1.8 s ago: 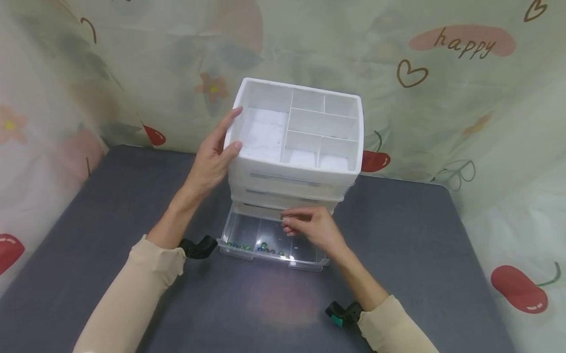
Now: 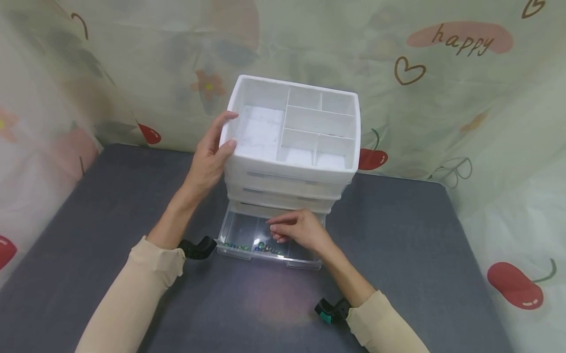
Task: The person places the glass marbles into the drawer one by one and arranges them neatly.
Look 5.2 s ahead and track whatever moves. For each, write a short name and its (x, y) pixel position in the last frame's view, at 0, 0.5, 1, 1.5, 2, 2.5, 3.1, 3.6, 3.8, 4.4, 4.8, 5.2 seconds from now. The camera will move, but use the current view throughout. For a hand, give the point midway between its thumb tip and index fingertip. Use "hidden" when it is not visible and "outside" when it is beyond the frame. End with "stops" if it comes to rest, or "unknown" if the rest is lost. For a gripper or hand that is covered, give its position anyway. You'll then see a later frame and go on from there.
clear plastic drawer: (272, 238) (272, 238) (272, 238) (272, 238) (272, 238) (272, 238) (273, 237) (274, 234) (275, 230) (279, 221) (279, 217) (279, 212)
right hand: (271, 225) (275, 225) (275, 241) (268, 259) (268, 262) (272, 259) (276, 253) (276, 247) (276, 242) (281, 230) (281, 225) (282, 218)

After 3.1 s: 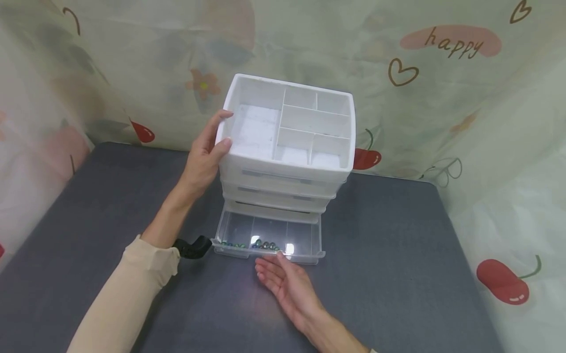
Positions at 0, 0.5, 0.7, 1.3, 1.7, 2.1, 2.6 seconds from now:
clear plastic drawer: (269, 236) (269, 233) (270, 229) (274, 220) (274, 216) (275, 211) (274, 209)
right hand: (271, 252) (271, 246) (272, 241) (276, 229) (277, 224) (277, 217) (278, 213)

